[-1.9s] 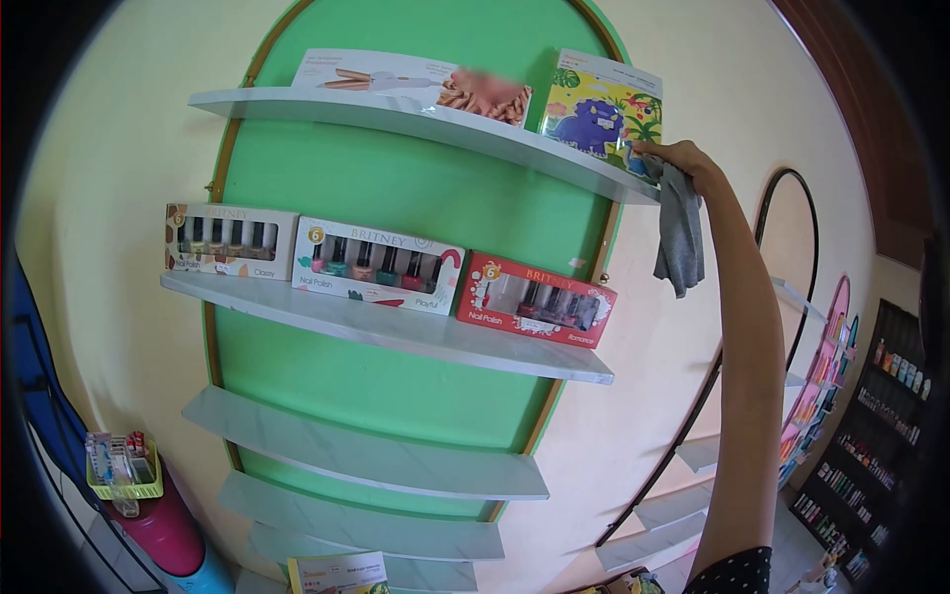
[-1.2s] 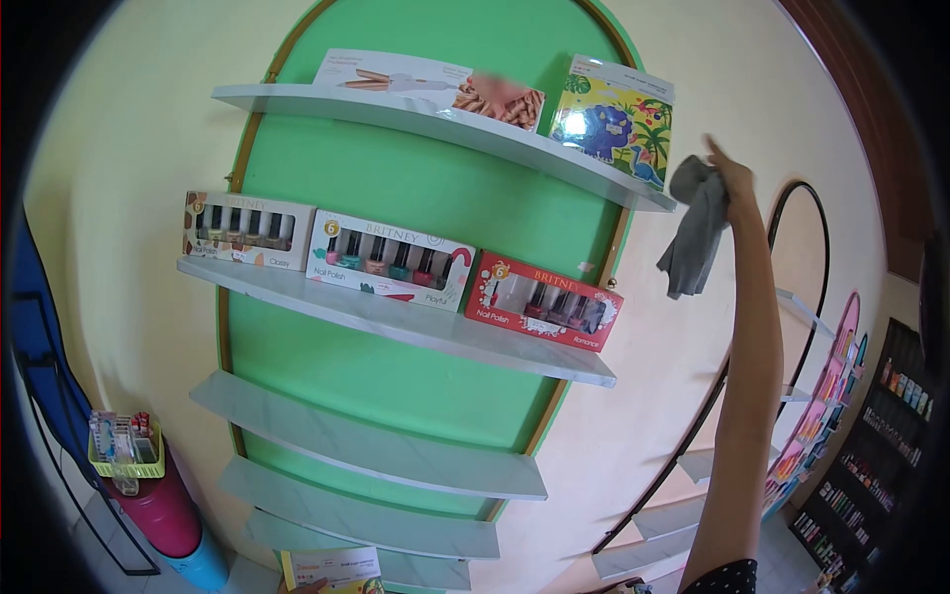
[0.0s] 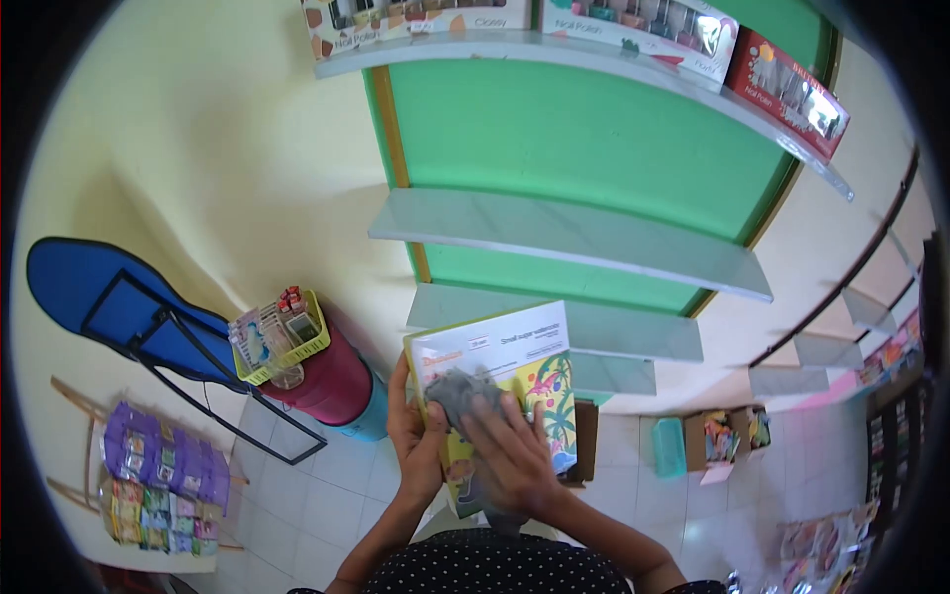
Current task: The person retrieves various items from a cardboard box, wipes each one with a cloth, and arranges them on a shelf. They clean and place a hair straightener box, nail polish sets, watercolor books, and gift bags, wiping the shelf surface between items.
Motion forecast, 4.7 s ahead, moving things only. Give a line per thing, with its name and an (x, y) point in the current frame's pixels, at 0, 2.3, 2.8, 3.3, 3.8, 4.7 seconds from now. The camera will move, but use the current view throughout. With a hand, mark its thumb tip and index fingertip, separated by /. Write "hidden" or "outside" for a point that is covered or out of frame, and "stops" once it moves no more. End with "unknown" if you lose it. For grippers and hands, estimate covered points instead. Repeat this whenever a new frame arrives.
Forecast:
gray cleaning cloth: (469, 408) hidden hidden (557, 380) (610, 284) outside

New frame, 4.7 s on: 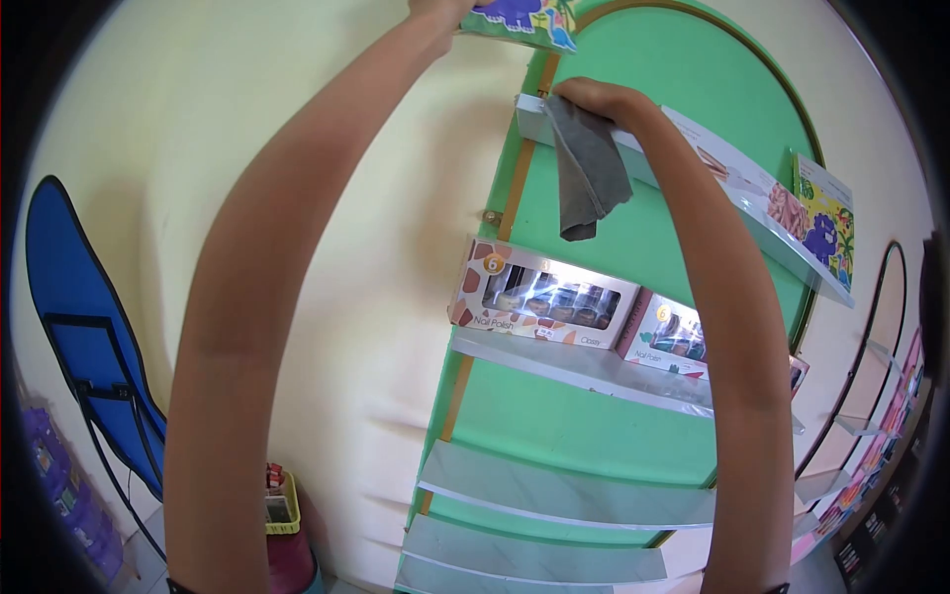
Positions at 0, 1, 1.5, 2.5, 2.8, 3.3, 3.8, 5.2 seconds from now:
gray cleaning cloth: (586, 166) (695, 281) (762, 437) (757, 448) (753, 448) (760, 453) (758, 458) (704, 452)
yellow dinosaur watercolor book: (520, 18) (557, 53) (592, 71) stops
left hand: outside (538, 47)/(513, 25) (573, 81)/(561, 70) (551, 72)/(528, 77) (559, 75)/(535, 78) (551, 73)/(529, 80) (538, 48)/(499, 48) (672, 478)/(666, 443)
right hand: (555, 91)/(557, 113) (721, 180)/(700, 138) (799, 415)/(797, 345) (794, 405)/(783, 369) (789, 407)/(778, 370) (794, 413)/(785, 377) (793, 418)/(783, 383) (736, 415)/(710, 381)

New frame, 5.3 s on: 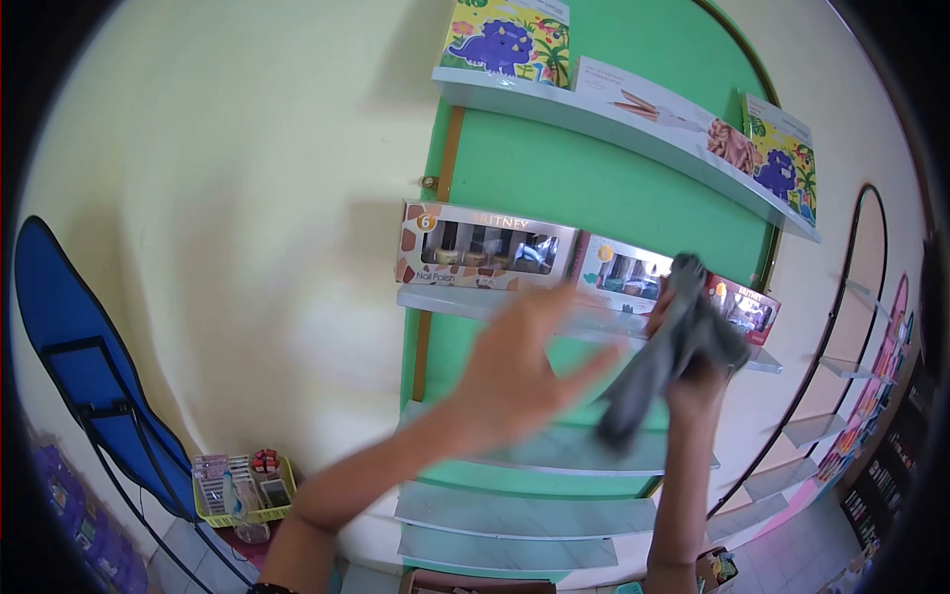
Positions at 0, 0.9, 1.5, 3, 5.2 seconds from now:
gray cleaning cloth: (671, 349) (467, 96) (499, 120) (705, 206) (622, 425)
left hand: (620, 356)/(603, 313) (467, 27)/(449, 20) (454, 38)/(426, 20) (495, 536)/(473, 462) outside
right hand: (715, 309)/(675, 281) (489, 72)/(475, 58) (566, 87)/(548, 73) (756, 191)/(751, 177) (676, 404)/(661, 379)

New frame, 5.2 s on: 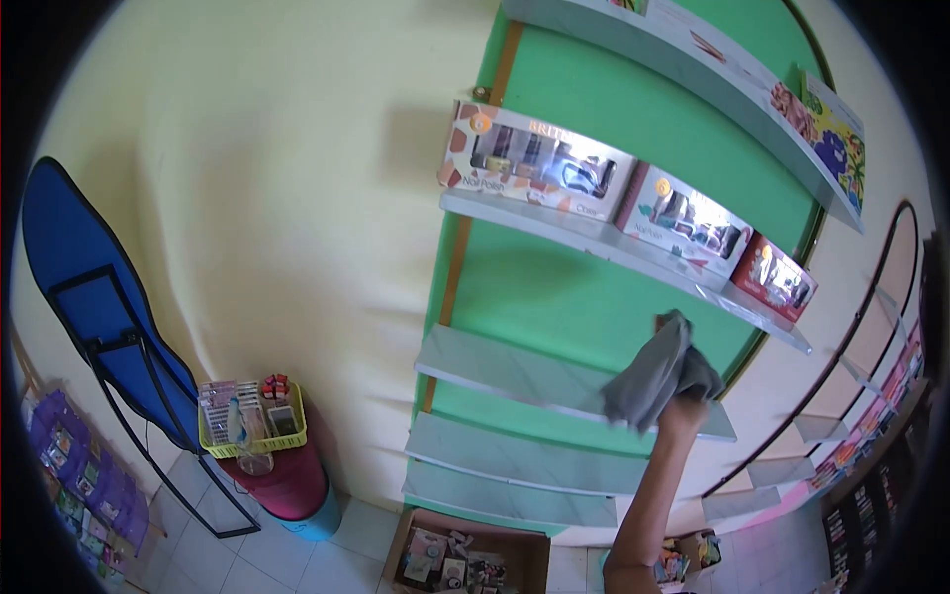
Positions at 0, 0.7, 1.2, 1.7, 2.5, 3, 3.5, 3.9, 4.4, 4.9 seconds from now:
gray cleaning cloth: (658, 374) (482, 266) (436, 265) (549, 309) (747, 371) (713, 412) (546, 370) (488, 361) (722, 431) (554, 388)
left hand: outside outside outside (326, 575)/(322, 574) (339, 504)/(333, 502) (370, 587)/(362, 584) outside outside outside outside
right hand: (714, 362)/(702, 332) (559, 234)/(530, 211) (492, 224)/(456, 208) (609, 266)/(570, 252) (779, 346)/(768, 329) (711, 415)/(712, 404) (541, 385)/(543, 366) (494, 376)/(490, 358) (724, 423)/(722, 413) (506, 384)/(508, 374)

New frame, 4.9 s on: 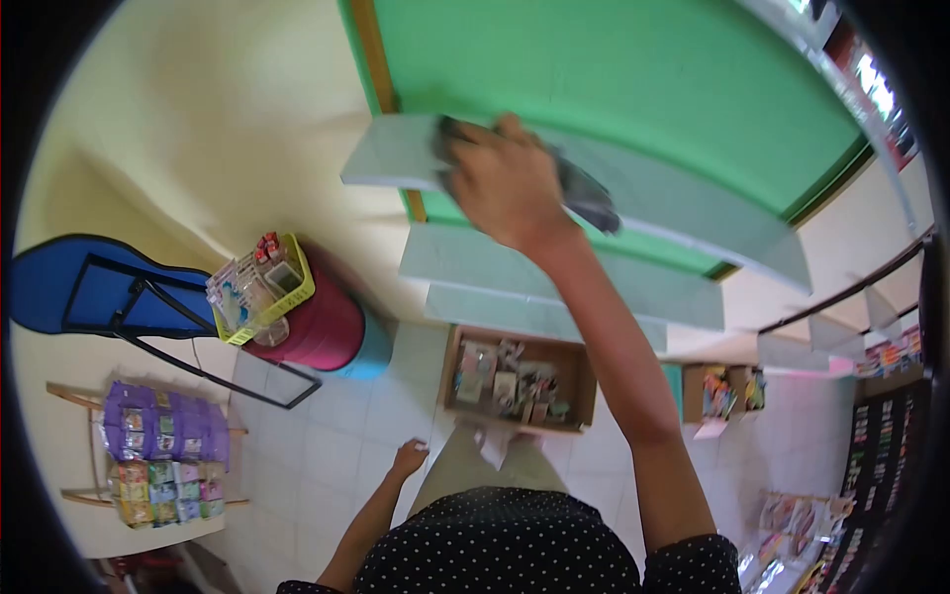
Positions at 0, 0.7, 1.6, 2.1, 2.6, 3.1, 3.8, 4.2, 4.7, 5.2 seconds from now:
gray cleaning cloth: (549, 175) (500, 485) (535, 445) (534, 440) (530, 439) (502, 452) (585, 474) (619, 459) (561, 444) (501, 448)
striped gift bag in clear wrap: hidden (539, 373) (539, 373) (540, 374) (530, 379) (527, 377) (602, 447) (654, 433) (623, 398) (565, 346)
pack of nail polish bottles: hidden (574, 381) (553, 383) (563, 387) stops
left hand: (428, 451)/(424, 444) (477, 413)/(476, 406) (544, 387)/(530, 373) (548, 387)/(542, 375) (526, 377)/(518, 375) (521, 382)/(518, 373) (581, 465)/(579, 449) (621, 439)/(616, 436) (557, 399)/(555, 406) (472, 360)/(473, 323)
right hand: (468, 176)/(471, 161) (509, 473)/(501, 474) (539, 453)/(536, 449) (539, 449)/(536, 444) (535, 447)/(531, 443) (508, 451)/(502, 450) (595, 477)/(601, 469) (620, 473)/(637, 452) (567, 461)/(576, 433) (523, 448)/(511, 432)

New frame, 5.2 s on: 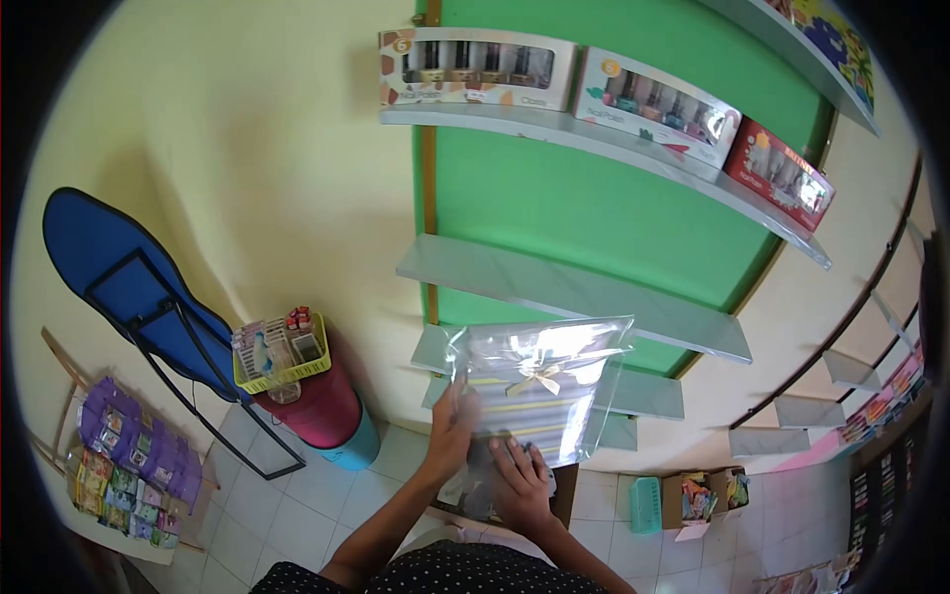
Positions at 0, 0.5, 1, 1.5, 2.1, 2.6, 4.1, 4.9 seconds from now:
gray cleaning cloth: (484, 478) (548, 379) (528, 263) (529, 259) (607, 302) (652, 314) (480, 551) (476, 540)
striped gift bag in clear wrap: (534, 394) (466, 281) (466, 200) (474, 195) (473, 194) (467, 220) hidden hidden
small cream product box: (483, 495) (483, 495) (483, 495) (483, 495) (483, 495) (483, 495) (483, 495) (512, 491)
left hand: (471, 394)/(473, 376) (421, 238)/(423, 230) (421, 163)/(430, 160) (437, 189)/(436, 181) (429, 221)/(429, 204) (408, 234)/(400, 210) (497, 489)/(485, 476) (510, 501)/(511, 479)
right hand: (501, 480)/(493, 464) (547, 338)/(538, 323) (529, 223)/(521, 220) (536, 217)/(529, 213) (605, 277)/(612, 281) (651, 309)/(647, 293) (484, 552)/(478, 548) (477, 541)/(474, 537)

